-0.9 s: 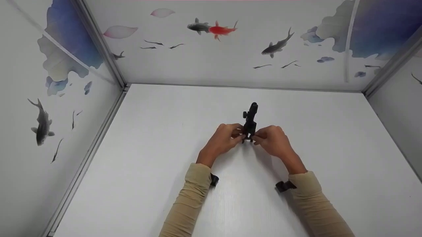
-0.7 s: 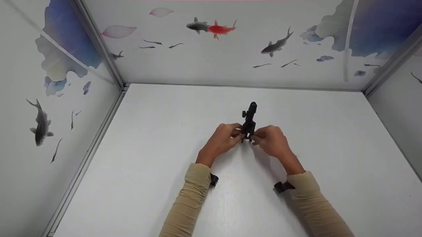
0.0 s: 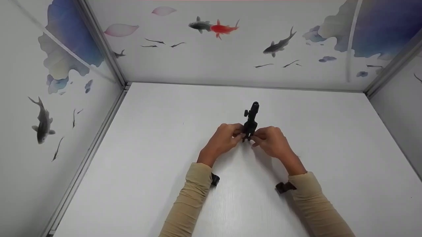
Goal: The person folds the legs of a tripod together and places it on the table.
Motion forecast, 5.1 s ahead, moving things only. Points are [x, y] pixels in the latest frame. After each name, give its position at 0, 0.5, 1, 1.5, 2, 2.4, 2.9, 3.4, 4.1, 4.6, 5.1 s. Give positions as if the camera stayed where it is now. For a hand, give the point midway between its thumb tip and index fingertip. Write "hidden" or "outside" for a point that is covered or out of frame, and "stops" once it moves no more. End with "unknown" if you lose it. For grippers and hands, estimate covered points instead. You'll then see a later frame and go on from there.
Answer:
left hand: [249, 134] [248, 131] [247, 131] [251, 137] [251, 137] [251, 138] [251, 138] [250, 139] [251, 139] [252, 118] [256, 113]

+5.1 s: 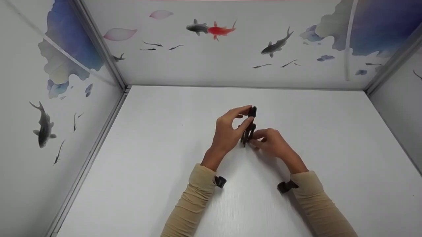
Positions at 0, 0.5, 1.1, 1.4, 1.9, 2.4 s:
black mini tripod: [251, 126] [248, 127] [241, 126] [240, 127] [240, 131] [240, 136]
left hand: [254, 114] [251, 114] [235, 115] [229, 116] [223, 126] [222, 134]
right hand: [252, 141] [252, 141] [256, 138] [259, 137] [264, 134] [264, 135]

